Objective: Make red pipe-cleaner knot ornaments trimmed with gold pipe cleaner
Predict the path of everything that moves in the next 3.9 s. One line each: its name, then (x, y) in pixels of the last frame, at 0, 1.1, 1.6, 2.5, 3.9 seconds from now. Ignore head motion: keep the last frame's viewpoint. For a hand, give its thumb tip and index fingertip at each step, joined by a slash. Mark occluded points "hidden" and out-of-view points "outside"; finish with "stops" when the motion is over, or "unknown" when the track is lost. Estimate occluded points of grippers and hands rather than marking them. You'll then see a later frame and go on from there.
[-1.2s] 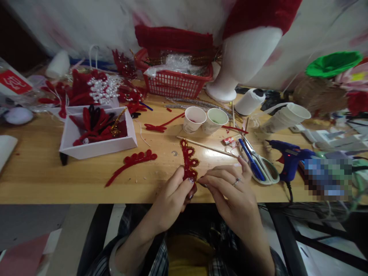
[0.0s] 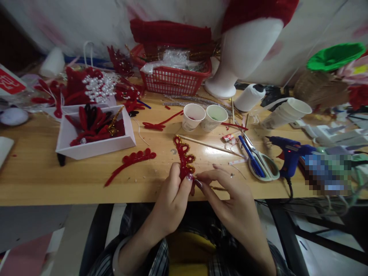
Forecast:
red pipe-cleaner ornament with gold trim: (185, 163) (184, 168) (188, 167) (193, 163) (191, 165)
left hand: (189, 174)/(189, 181) (201, 174)/(196, 181) (211, 177)/(198, 182) (205, 174)/(200, 178) (209, 177)/(202, 183)
right hand: (202, 182)/(198, 180) (209, 181)/(203, 183) (212, 182)/(201, 187) (211, 179)/(202, 182) (212, 180)/(206, 185)

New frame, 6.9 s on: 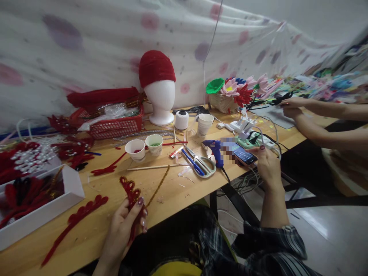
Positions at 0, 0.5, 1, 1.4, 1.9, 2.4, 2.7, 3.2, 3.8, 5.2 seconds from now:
right hand: (261, 148)/(247, 150) (259, 149)/(247, 156) (253, 146)/(242, 152) (257, 149)/(244, 157) (270, 148)/(251, 154) (260, 151)/(246, 159) (266, 151)/(248, 157) (250, 136)/(238, 144) (243, 136)/(235, 142) (249, 140)/(238, 149)

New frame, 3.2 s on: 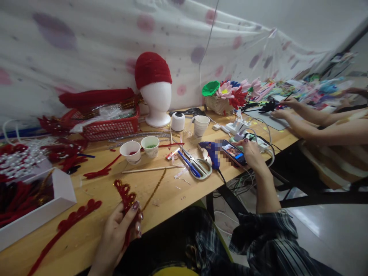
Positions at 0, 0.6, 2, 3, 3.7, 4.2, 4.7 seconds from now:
right hand: (245, 137)/(233, 145) (238, 137)/(230, 143) (244, 141)/(234, 150) (247, 145)/(235, 148) (245, 145)/(234, 151) (248, 146)/(235, 151) (240, 147)/(239, 146)

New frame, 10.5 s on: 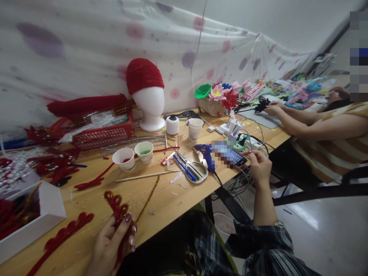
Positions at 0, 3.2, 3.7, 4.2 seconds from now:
right hand: (248, 152)/(244, 154) (254, 144)/(254, 148) unknown

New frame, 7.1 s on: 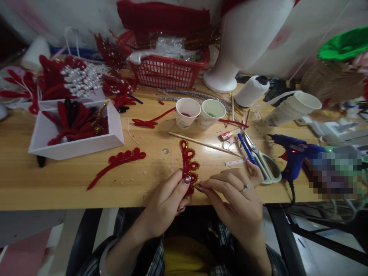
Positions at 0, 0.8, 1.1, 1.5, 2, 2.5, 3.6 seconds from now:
red pipe-cleaner ornament with gold trim: (189, 165) (185, 163) (192, 167) (198, 170) (191, 166) stops
left hand: (189, 177)/(187, 191) (189, 180)/(189, 195) (194, 187)/(194, 195) (196, 190)/(197, 196) (189, 175)/(190, 183) (186, 172)/(185, 179) (192, 177)/(191, 183)
right hand: (205, 180)/(203, 186) (205, 183)/(198, 187) (204, 183)/(199, 185) (202, 186)/(196, 187) (203, 189)/(197, 189) (206, 186)/(199, 187) (205, 192)/(199, 191)

